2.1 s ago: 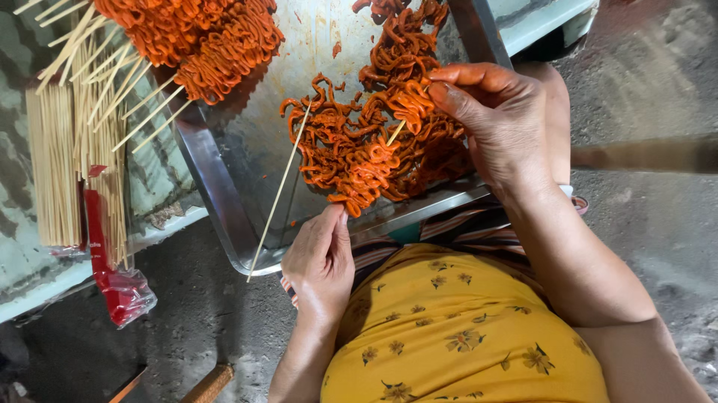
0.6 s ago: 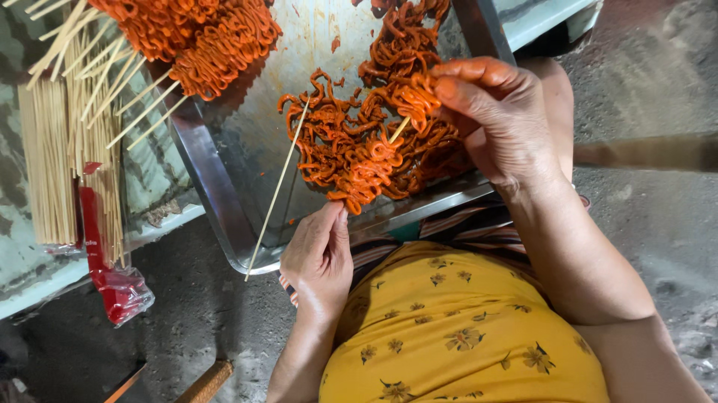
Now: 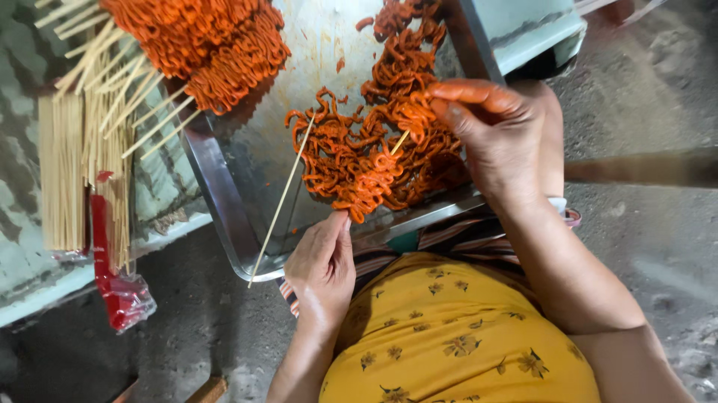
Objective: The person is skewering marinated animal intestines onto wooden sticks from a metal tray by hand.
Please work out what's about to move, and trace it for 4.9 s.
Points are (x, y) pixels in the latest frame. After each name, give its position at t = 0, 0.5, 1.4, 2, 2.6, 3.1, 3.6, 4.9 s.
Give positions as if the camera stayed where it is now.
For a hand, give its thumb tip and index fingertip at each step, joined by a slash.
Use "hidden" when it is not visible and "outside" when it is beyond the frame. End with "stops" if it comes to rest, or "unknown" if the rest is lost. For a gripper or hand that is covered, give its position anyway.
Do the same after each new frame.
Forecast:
wooden skewer threaded with intestines: (376, 180) (375, 178) (381, 165) (377, 165) (357, 163) (343, 155) (338, 151) (309, 147)
orange marinated intestine strand: (415, 113) (413, 115) (397, 137) (393, 135) hidden hidden hidden hidden
left hand: (346, 221)/(340, 212) (345, 222)/(339, 212) (350, 209)/(346, 199) (347, 208)/(341, 199) (328, 208)/(322, 202) (323, 204)/(317, 201) (320, 201)/(315, 197) (291, 201)/(286, 194)
right hand: (443, 111)/(445, 91) (458, 96)/(441, 59) (410, 121)/(396, 110) (390, 139)/(383, 108) (416, 159)/(426, 111) (409, 146)/(416, 141) (399, 137)/(405, 128) (408, 174)/(408, 157)

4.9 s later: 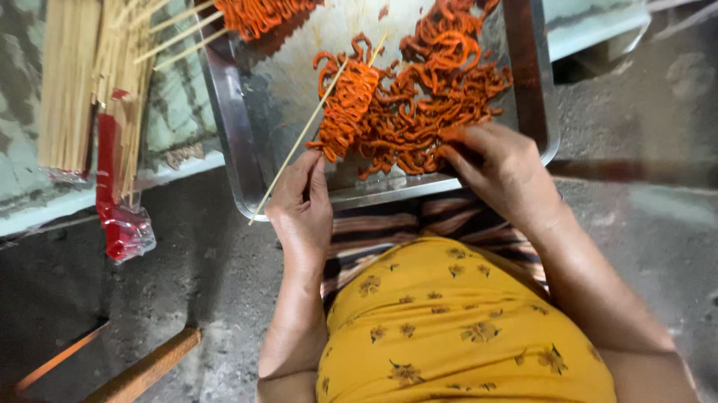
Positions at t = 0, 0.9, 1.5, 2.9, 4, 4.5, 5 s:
wooden skewer threaded with intestines: (349, 106) (354, 113) (356, 115) (412, 141) (404, 148) (412, 150) (406, 148)
orange marinated intestine strand: (449, 137) (445, 117) (466, 103) (477, 103) (470, 98) (471, 107) (458, 108)
left hand: (319, 161)/(316, 152) (326, 164)/(321, 156) (330, 163)/(325, 156) (367, 184)/(365, 175) (358, 188)/(357, 177) stops
right hand: (446, 152)/(451, 134) (447, 101)/(445, 94) (488, 92)/(474, 87) (499, 83)/(480, 73) (496, 87)/(476, 75) (489, 95)/(474, 85) (473, 106)/(461, 92)

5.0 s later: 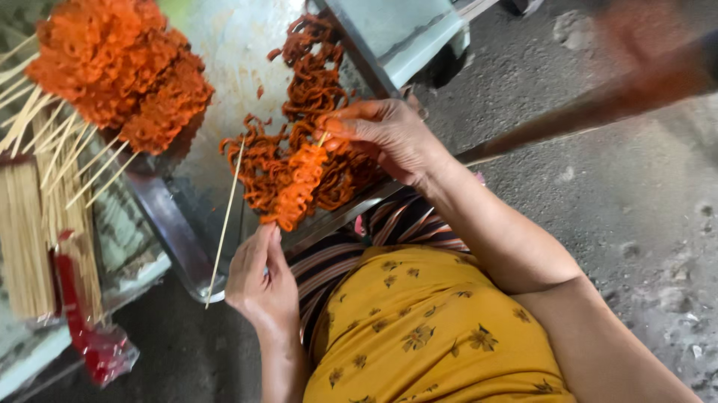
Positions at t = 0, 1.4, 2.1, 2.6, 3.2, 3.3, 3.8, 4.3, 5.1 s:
orange marinated intestine strand: (333, 132) (334, 115) (339, 119) (333, 114) (336, 117) (339, 118) (339, 125) (311, 109) (331, 112)
right hand: (341, 127)/(333, 117) (353, 99)/(345, 90) (350, 107)/(345, 94) (351, 94)/(342, 91) (356, 104)/(345, 99) (355, 104)/(345, 98) (350, 118)/(344, 109) (348, 128)/(323, 139) (360, 97)/(352, 87)

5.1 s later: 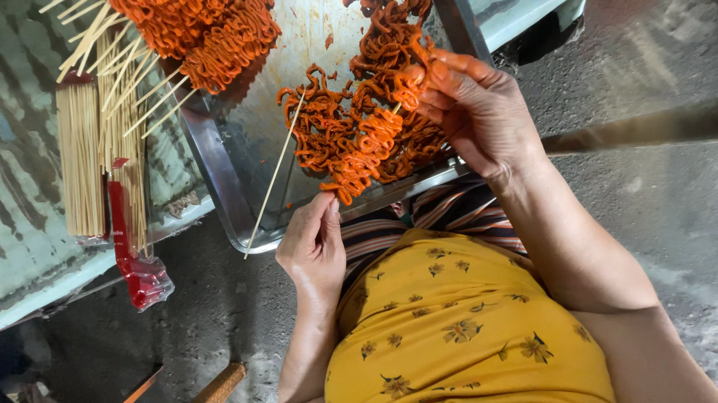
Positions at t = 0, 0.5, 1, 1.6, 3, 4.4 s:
wooden skewer threaded with intestines: (368, 150) (368, 150) (366, 153) (364, 154) (365, 143) (359, 135)
orange marinated intestine strand: (411, 83) (412, 85) (409, 87) (412, 88) (386, 99) (379, 97)
right hand: (447, 71)/(438, 58) (449, 75)/(439, 66) (447, 74)/(437, 63) (445, 78)/(445, 67) (411, 104)/(405, 87) (406, 109)/(398, 98)

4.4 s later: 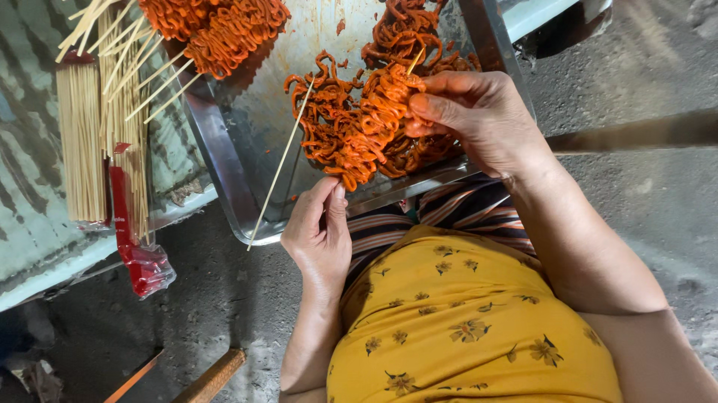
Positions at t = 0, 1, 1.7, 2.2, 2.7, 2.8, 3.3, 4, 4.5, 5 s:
wooden skewer threaded with intestines: (374, 127) (381, 126) (381, 142) (382, 142) (380, 144) (380, 146) (379, 145) (379, 144) (370, 133) (339, 122)
orange marinated intestine strand: (396, 87) (407, 86) (424, 88) (422, 88) (418, 91) (418, 92) (409, 98) (403, 107) hidden hidden
left hand: (340, 187)/(334, 179) (344, 186)/(338, 178) (341, 198)/(335, 192) (340, 198)/(333, 191) (340, 201)/(335, 193) (342, 201)/(335, 194) (339, 201)/(332, 194) (341, 198)/(335, 189) (336, 189)/(333, 179) (313, 186)/(310, 177)
right hand: (424, 101)/(416, 89) (423, 108)/(415, 105) (466, 63)/(449, 53) (461, 70)/(456, 58) (456, 79)/(452, 61) (449, 82)/(450, 60) (436, 97)/(436, 88) (429, 97)/(423, 86) (467, 64)/(451, 41) (488, 73)/(482, 62)

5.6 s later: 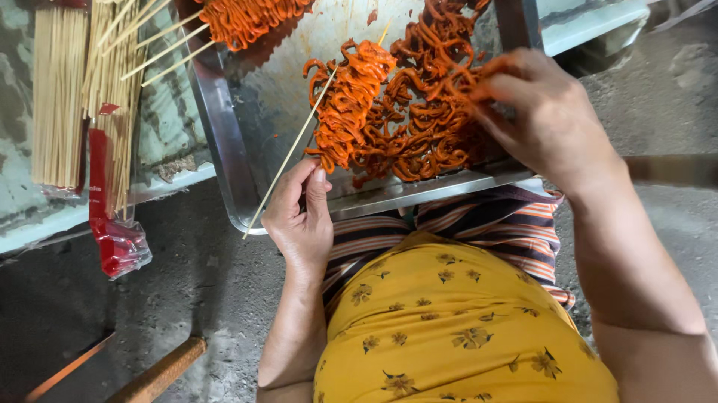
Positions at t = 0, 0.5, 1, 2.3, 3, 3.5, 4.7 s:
wooden skewer threaded with intestines: (349, 104) (352, 108) (356, 110) (377, 130) (402, 133) stops
orange marinated intestine strand: (460, 87) (437, 101) (427, 91) (449, 99) (468, 84) (459, 91) (451, 74)
left hand: (320, 171)/(316, 161) (324, 171)/(318, 162) (326, 173)/(321, 165) (341, 181)/(335, 172) (353, 184)/(347, 174) stops
right hand: (474, 109)/(483, 100) (439, 101)/(455, 95) (430, 92)/(437, 81) (456, 100)/(448, 92) (486, 60)/(474, 56) (472, 81)/(465, 69) (481, 61)/(470, 44)

